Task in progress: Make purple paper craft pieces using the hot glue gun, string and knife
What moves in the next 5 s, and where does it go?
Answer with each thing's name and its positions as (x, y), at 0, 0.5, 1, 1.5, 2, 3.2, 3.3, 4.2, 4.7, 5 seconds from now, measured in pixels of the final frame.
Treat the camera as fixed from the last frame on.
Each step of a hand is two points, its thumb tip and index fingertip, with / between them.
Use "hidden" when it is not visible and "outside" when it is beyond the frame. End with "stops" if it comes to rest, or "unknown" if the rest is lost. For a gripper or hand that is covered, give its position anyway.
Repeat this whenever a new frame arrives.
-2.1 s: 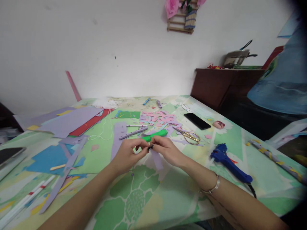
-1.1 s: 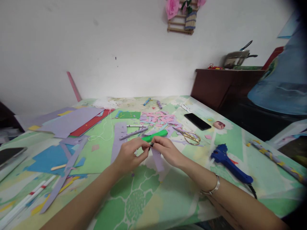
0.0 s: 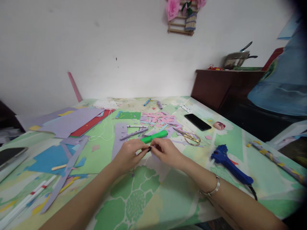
small purple paper strip: (155, 157) (153, 147) (153, 146) (157, 146) (153, 142) (154, 149) (147, 151) (139, 147) (138, 144) (138, 141)
left hand: (148, 149)/(150, 150) (148, 148)/(148, 148) (148, 147)/(149, 147) (147, 145)/(148, 145) (145, 143)/(145, 142) (150, 146)/(149, 147) (150, 146)/(149, 148) (150, 146)/(150, 147) (151, 146)/(149, 144) (150, 143)/(150, 142)
right hand: (153, 149)/(152, 152) (150, 150)/(152, 151) (150, 148)/(151, 150) (155, 139)/(152, 146) (155, 145)/(152, 139) (150, 145)/(149, 145) (150, 146)/(149, 145) (151, 144)/(148, 142) stops

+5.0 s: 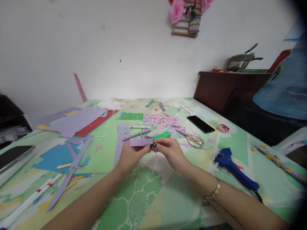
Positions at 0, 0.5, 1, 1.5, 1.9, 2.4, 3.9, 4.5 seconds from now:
right hand: (154, 145)/(153, 144) (154, 145)/(152, 143) (153, 148)/(154, 144) (155, 147)/(155, 146) (154, 149)/(154, 145) (154, 150)/(153, 147) (154, 148)/(155, 147) (158, 137)/(155, 144)

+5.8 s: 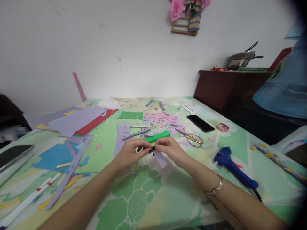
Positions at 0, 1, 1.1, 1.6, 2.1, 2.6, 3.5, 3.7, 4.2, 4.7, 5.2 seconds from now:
small purple paper strip: (160, 158) (155, 146) (154, 146) (154, 146) (155, 151) (157, 151) (154, 146) (155, 146) (158, 156) stops

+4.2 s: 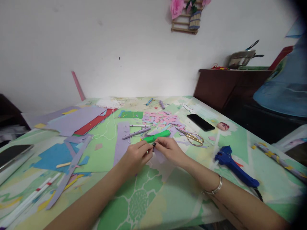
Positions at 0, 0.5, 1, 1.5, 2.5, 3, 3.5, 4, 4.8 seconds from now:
small purple paper strip: (159, 155) (159, 154) (158, 156) (154, 151) (152, 148) (154, 151) (159, 155) (159, 156) (157, 147)
white string with purple bead: (136, 175) (136, 174) (136, 174) (136, 173) (136, 170) (136, 172) (137, 170) stops
right hand: (154, 144)/(157, 150) (154, 144)/(154, 148) (156, 148)/(154, 152) (152, 152)/(155, 152) (152, 150)/(153, 151) (152, 149)/(154, 153) (153, 147)/(154, 152) (154, 149)/(154, 154) (152, 153)/(150, 139)

